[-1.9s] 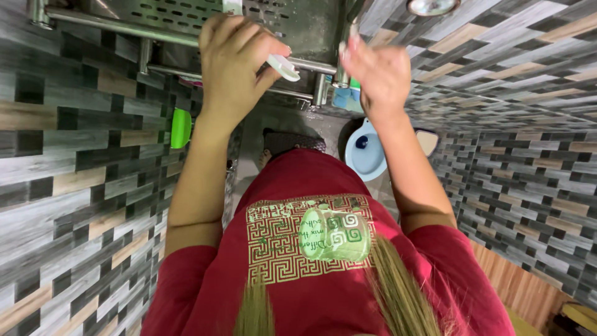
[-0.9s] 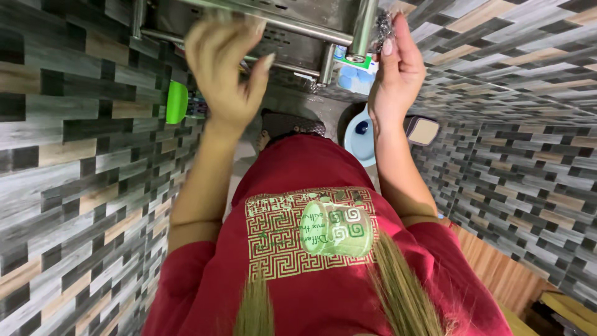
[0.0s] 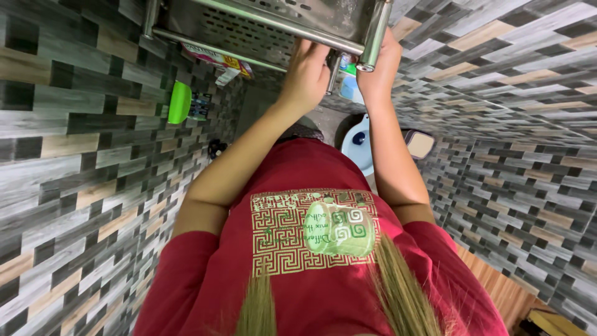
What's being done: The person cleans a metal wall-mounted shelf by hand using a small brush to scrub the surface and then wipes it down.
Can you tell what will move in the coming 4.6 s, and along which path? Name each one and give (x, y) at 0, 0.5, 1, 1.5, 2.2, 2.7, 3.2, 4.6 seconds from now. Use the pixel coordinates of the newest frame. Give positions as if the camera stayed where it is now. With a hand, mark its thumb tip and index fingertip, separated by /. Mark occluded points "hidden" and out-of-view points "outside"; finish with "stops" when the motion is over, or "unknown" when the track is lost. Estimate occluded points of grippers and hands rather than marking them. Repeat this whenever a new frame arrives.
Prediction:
left hand: (322, 64)/(333, 31) (305, 72)/(318, 43) (307, 72)/(323, 42) (320, 59)/(327, 36) (332, 56)/(332, 54) (318, 67)/(327, 53) (314, 69)/(329, 41) (236, 46)/(234, 36)
right hand: (361, 38)/(357, 35) (346, 48)/(351, 52) (347, 48)/(352, 51) (367, 31)/(366, 30) (349, 67)/(355, 53) (349, 53)/(347, 47) (343, 52)/(344, 43) (293, 30)/(295, 21)

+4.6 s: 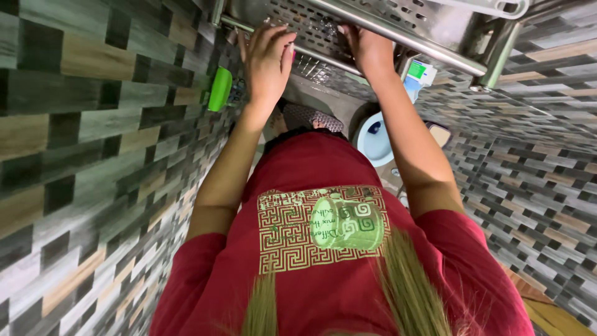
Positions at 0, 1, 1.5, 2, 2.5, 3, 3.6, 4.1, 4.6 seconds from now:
white scrub brush with handle: (480, 5) outside outside (325, 103) (319, 30) (331, 22) (313, 28) (277, 7) (284, 10)
steel wool scourer: (342, 39) (317, 36) (295, 33) (295, 33) hidden hidden hidden hidden hidden
left hand: (291, 44)/(290, 35) (320, 55)/(322, 34) (293, 58)/(298, 42) (293, 113)/(276, 48) (301, 11)/(300, 1) (280, 35)/(274, 27) (279, 57)/(271, 46) (278, 56)/(271, 47) (278, 51)/(271, 42)
right hand: (345, 28)/(348, 19) (412, 9)/outside (415, 14)/outside (338, 133)/(336, 112) (314, 57)/(319, 10) (324, 39)/(338, 17) (312, 47)/(324, 25) (274, 25)/(287, 7) (281, 13)/(293, 5)

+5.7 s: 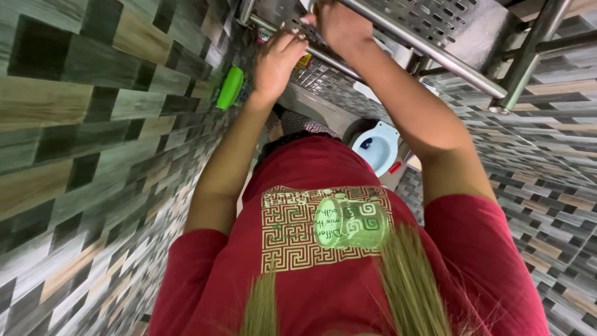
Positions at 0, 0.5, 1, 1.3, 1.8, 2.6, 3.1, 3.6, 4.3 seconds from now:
white scrub brush with handle: (311, 7) (332, 11) (353, 15) (342, 11) (353, 19) (374, 34) (419, 90) (422, 105) (396, 94)

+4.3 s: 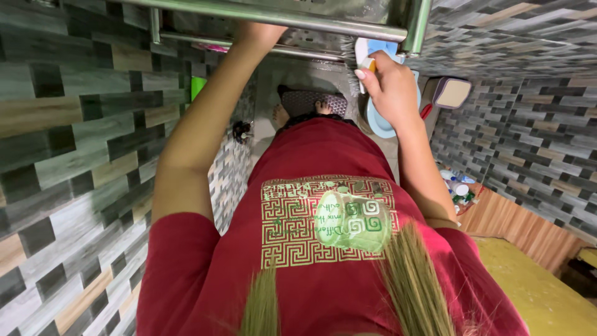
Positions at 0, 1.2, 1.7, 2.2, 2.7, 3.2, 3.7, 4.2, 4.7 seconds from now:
white scrub brush with handle: (364, 63) (355, 71) (355, 75) (365, 73) (372, 73) (375, 73) (387, 56) (473, 1) outside
right hand: (356, 70)/(370, 66) (350, 75)/(363, 69) (353, 76)/(363, 67) (359, 77)/(375, 81) (365, 83)/(379, 78) (366, 86)/(379, 67) (371, 69)/(361, 52) (368, 11)/outside (363, 68)/(357, 56)

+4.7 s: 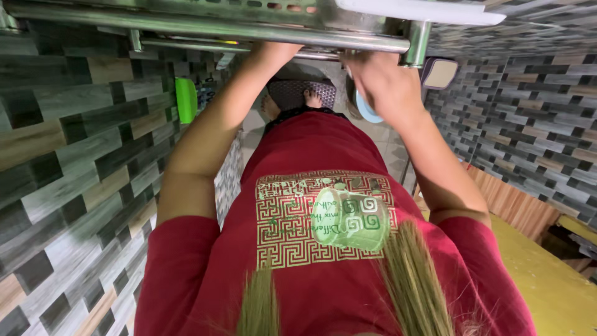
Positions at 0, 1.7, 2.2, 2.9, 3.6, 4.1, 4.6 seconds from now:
left hand: (311, 21)/(313, 6) (303, 26)/(283, 16) (302, 22)/(283, 11) (290, 22)/(280, 17) (293, 21)/(283, 12) (298, 24)/(293, 15) (272, 23)/(271, 24)

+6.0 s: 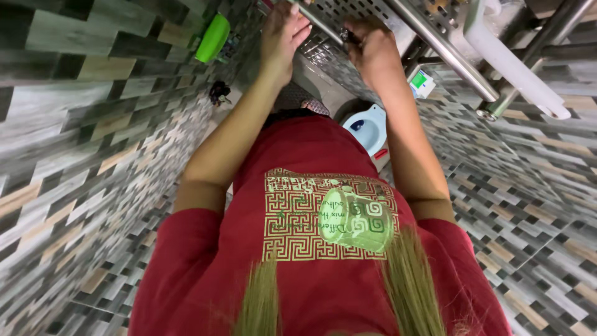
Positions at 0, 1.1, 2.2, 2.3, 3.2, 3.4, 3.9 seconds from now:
steel wool scourer: (349, 37) (344, 24) (335, 26) (335, 26) (342, 30) (350, 44) (354, 54)
left hand: (293, 11)/(292, 1) (312, 35)/(316, 22) (320, 29)/(315, 18) (312, 23)/(306, 12) (318, 45)/(325, 38) (323, 46)/(329, 39) (313, 38)/(318, 27)
right hand: (348, 45)/(345, 18) (338, 22)/(331, 19) (327, 40)/(340, 18) (330, 38)/(339, 20) (334, 49)/(343, 14) (342, 51)/(350, 37) (341, 52)/(349, 45)

